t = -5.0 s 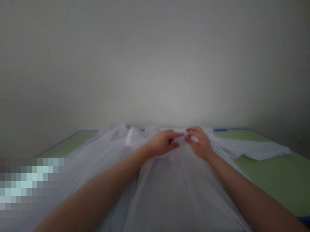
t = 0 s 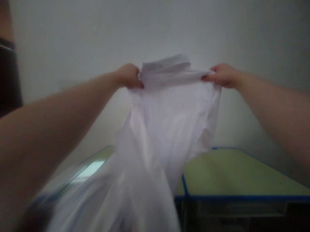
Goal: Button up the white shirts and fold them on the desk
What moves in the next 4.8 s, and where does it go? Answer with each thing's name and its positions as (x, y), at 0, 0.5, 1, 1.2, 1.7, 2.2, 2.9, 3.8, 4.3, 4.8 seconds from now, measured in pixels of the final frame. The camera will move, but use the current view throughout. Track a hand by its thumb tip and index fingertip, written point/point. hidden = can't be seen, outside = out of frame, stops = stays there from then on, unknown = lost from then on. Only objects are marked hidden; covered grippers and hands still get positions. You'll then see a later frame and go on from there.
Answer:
white long-sleeved shirt: (165, 135) (169, 132) (170, 135) (169, 146) (169, 159) (169, 160) (168, 158) (167, 151) (171, 157) (177, 164)
right hand: (201, 81)/(205, 81) (194, 69)/(200, 72) (194, 81)/(204, 82) (192, 103)/(201, 104) (197, 125)/(199, 124) (201, 124)/(201, 124) (183, 128)/(182, 128) (178, 113)/(182, 115) (181, 119)/(184, 121) (225, 127)/(229, 131)

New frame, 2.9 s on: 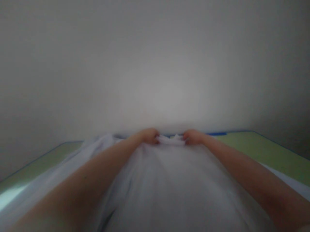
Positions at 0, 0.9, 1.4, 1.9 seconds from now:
white long-sleeved shirt: (177, 187) (175, 179) (177, 181) (187, 193)
left hand: (159, 144)/(159, 141) (159, 131)/(159, 129) (159, 136)/(157, 135) (185, 150)/(185, 142)
right hand: (187, 145)/(184, 143) (182, 127)/(185, 128) (183, 131)/(185, 132) (231, 151)/(231, 151)

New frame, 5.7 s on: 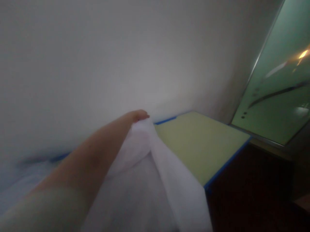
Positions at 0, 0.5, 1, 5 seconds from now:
white long-sleeved shirt: hidden (150, 185) (138, 185) (156, 165)

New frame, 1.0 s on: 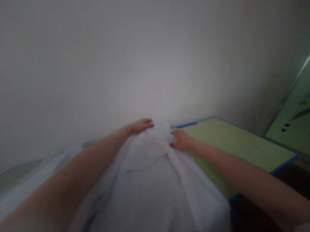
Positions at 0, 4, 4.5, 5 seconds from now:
white long-sleeved shirt: (160, 180) (177, 165) (159, 162) (154, 168)
left hand: (154, 126)/(154, 127) (116, 143)/(114, 145) (95, 144)/(100, 136) outside/(74, 231)
right hand: (170, 145)/(171, 134) (214, 136)/(213, 137) (181, 129)/(179, 124) (194, 179)/(181, 158)

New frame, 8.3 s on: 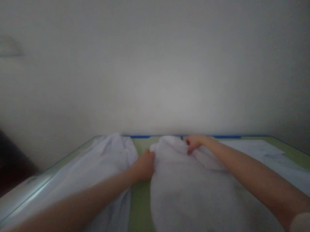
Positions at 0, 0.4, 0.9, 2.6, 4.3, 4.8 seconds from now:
white long-sleeved shirt: (208, 187) (215, 188) (211, 181) (220, 180) (215, 183) (206, 172)
left hand: (150, 167)/(154, 160) (151, 162)/(153, 160) (174, 141)/(178, 130) (175, 129)/(176, 129) (166, 138)/(167, 139) (164, 143)/(168, 138)
right hand: (189, 155)/(187, 147) (238, 176)/(220, 156) (254, 153)/(247, 145) (281, 146)/(275, 145) (276, 151)/(283, 154) unknown

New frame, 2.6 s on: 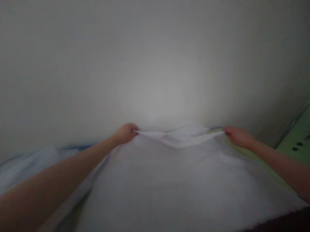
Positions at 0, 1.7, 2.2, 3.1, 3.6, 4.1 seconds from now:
white long-sleeved shirt: (182, 180) (179, 183) (171, 174) (177, 181) (181, 181) (182, 183)
left hand: (137, 133)/(139, 133) (127, 145)/(129, 147) (125, 152)/(131, 144) (121, 151)/(126, 149) (121, 148)/(127, 148) (156, 158)/(156, 150)
right hand: (227, 138)/(224, 137) (225, 141)/(230, 143) unknown

